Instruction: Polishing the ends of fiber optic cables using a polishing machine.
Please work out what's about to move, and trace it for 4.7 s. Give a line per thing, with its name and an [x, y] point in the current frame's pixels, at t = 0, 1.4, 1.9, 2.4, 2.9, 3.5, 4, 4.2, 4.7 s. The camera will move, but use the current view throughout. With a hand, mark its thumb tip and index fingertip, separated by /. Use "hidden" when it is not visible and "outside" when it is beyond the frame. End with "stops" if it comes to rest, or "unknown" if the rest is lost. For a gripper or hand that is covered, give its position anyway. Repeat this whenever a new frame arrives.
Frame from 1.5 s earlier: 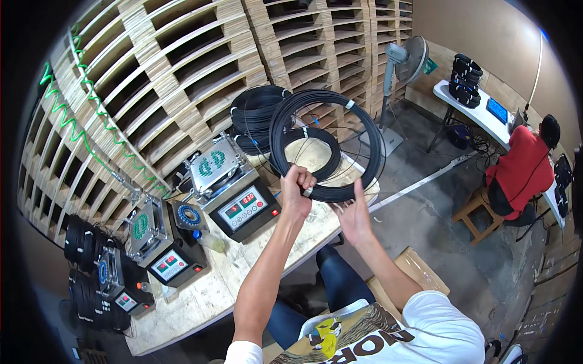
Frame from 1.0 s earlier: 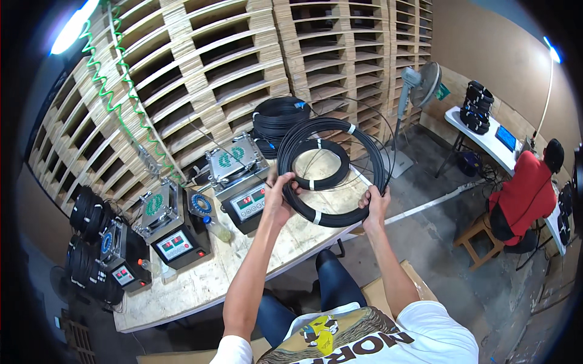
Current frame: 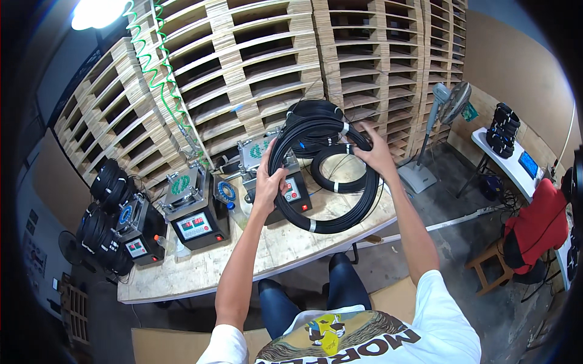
coiled black fiber optic cable: [324, 174] [293, 217] [279, 176] [282, 181] [271, 189] [260, 194] [262, 185] [267, 172] [269, 178]
blue fiber connector cable end: hidden hidden hidden hidden hidden hidden hidden [218, 250] [247, 236]
left hand: [288, 174]/[276, 142] [283, 189]/[286, 162] [248, 176]/[233, 159] [253, 196]/[232, 188] [242, 204]/[226, 195] [242, 173]/[244, 150] [269, 148]/[271, 137] [247, 157]/[245, 146] [240, 163]/[237, 166]
right hand: [355, 148]/[364, 123] [292, 185]/[286, 172] [280, 250]/[280, 262] [321, 183]/[326, 182] [311, 181]/[313, 177] [308, 221]/[315, 230] [286, 148]/[288, 133] [291, 138]/[295, 129] [295, 153]/[307, 150]

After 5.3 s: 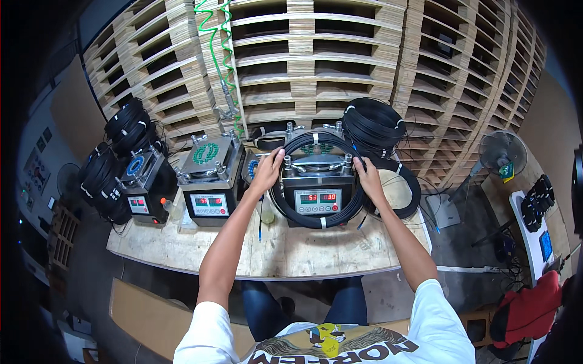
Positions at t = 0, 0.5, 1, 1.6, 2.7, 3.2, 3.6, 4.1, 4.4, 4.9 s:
blue fiber connector cable end: [260, 234] [251, 218] [243, 200] [244, 215] [305, 139] [309, 158] [318, 166] [322, 175] [323, 181] [335, 191]
blue fiber connector cable end: [376, 229] [378, 229] [381, 228] [383, 227] [323, 137] [322, 158] [329, 171] [328, 176] [329, 181] [340, 188]
left hand: [285, 152]/[284, 148] [263, 210]/[265, 200] [256, 189]/[259, 181] [257, 213]/[255, 213] [308, 148]/[313, 133] [317, 163]/[322, 145] [323, 170]/[331, 164] [332, 180]/[338, 175] [331, 185]/[339, 182] [331, 182]/[334, 179]
right hand: [359, 159]/[359, 161] [386, 200]/[388, 186] [399, 180]/[395, 170] [382, 213]/[377, 215] [323, 148]/[316, 150] [323, 167]/[314, 172] [327, 178]/[321, 181] [328, 188]/[325, 198] [334, 189]/[322, 188] [340, 194]/[332, 195]

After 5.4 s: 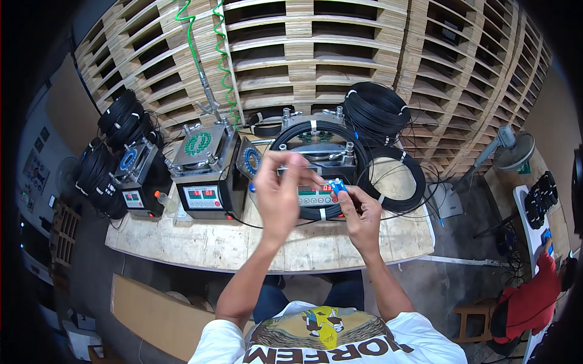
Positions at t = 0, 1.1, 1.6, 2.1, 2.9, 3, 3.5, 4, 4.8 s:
blue fiber connector cable end: [334, 187] [339, 186] [352, 170] [339, 160] [333, 150] [337, 148] [318, 122] [309, 90] [325, 100]
blue fiber connector cable end: [341, 186] [345, 184] [354, 169] [340, 158] [341, 148] [345, 146] [335, 124] [346, 87] [335, 104]
left hand: [305, 159]/[309, 162] [328, 146]/[324, 144] [169, 185]/[169, 184] [184, 203]/[180, 200] [324, 150]/[333, 136] [336, 155]/[342, 139] [325, 126]/[331, 123] [317, 94]/[324, 94] [329, 105]/[335, 92]
right hand: [342, 194]/[336, 193] [348, 192]/[344, 191] [355, 173]/[350, 174] [344, 164]/[342, 160] [345, 156]/[349, 148] [347, 155]/[352, 147] [341, 131]/[342, 126] [351, 92]/[351, 89] [334, 111]/[338, 106]

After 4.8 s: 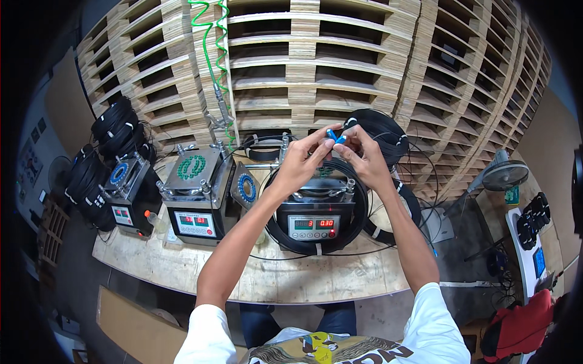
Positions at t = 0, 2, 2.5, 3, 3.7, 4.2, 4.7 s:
blue fiber connector cable end: [331, 135] [300, 139] hidden hidden hidden [308, 152] [308, 152]
blue fiber connector cable end: [341, 140] hidden [321, 152] stops
left hand: [335, 142]/[341, 127] [303, 143]/[301, 138] [299, 148]/[298, 148] [312, 147]/[309, 146] [309, 152]/[307, 150] [287, 154]/[297, 147] [304, 150]/[315, 146]
right hand: [340, 147]/[344, 141] [328, 154]/[327, 150] [340, 152]/[340, 146] [341, 158]/[338, 159] [343, 158]/[339, 159] [351, 142]/[349, 141] [329, 137]/[336, 144]

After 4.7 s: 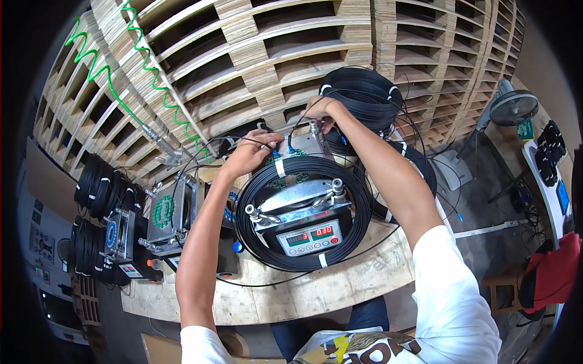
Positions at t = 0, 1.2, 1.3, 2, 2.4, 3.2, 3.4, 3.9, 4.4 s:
left hand: [271, 149]/[284, 138] [264, 149]/[281, 141] [267, 143]/[283, 138] [237, 127]/[241, 126] [243, 134]/[248, 138] [252, 180]/[251, 174] [282, 226]/[270, 216] [255, 224]/[250, 216] [248, 222]/[247, 221]
right hand: [299, 120]/[311, 124] [312, 110]/[310, 115] [323, 104]/[321, 107] [326, 128]/[320, 139] [328, 130]/[322, 139] [335, 134]/[327, 137] [333, 131]/[327, 136] [336, 133]/[328, 135] [337, 134]/[331, 129]

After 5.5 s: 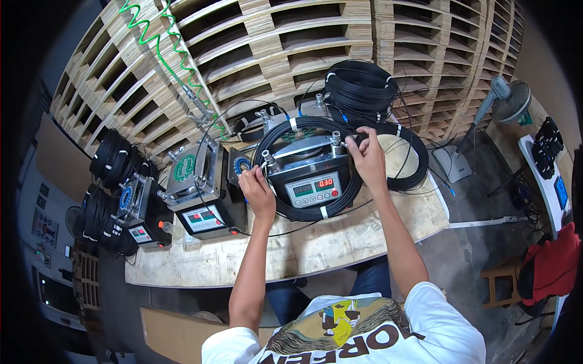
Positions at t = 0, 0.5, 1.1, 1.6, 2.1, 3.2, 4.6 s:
left hand: [262, 169]/[261, 170] [263, 170]/[262, 170] [263, 167]/[262, 167] [263, 169]/[262, 168] [240, 215]/[234, 212] [322, 175]/[324, 161] [288, 220]/[285, 201]
right hand: [355, 140]/[359, 136] [347, 144]/[354, 136] [335, 193]/[357, 160] [336, 194]/[355, 161] [387, 188]/[398, 176] [321, 176]/[318, 176] [376, 172]/[366, 179]

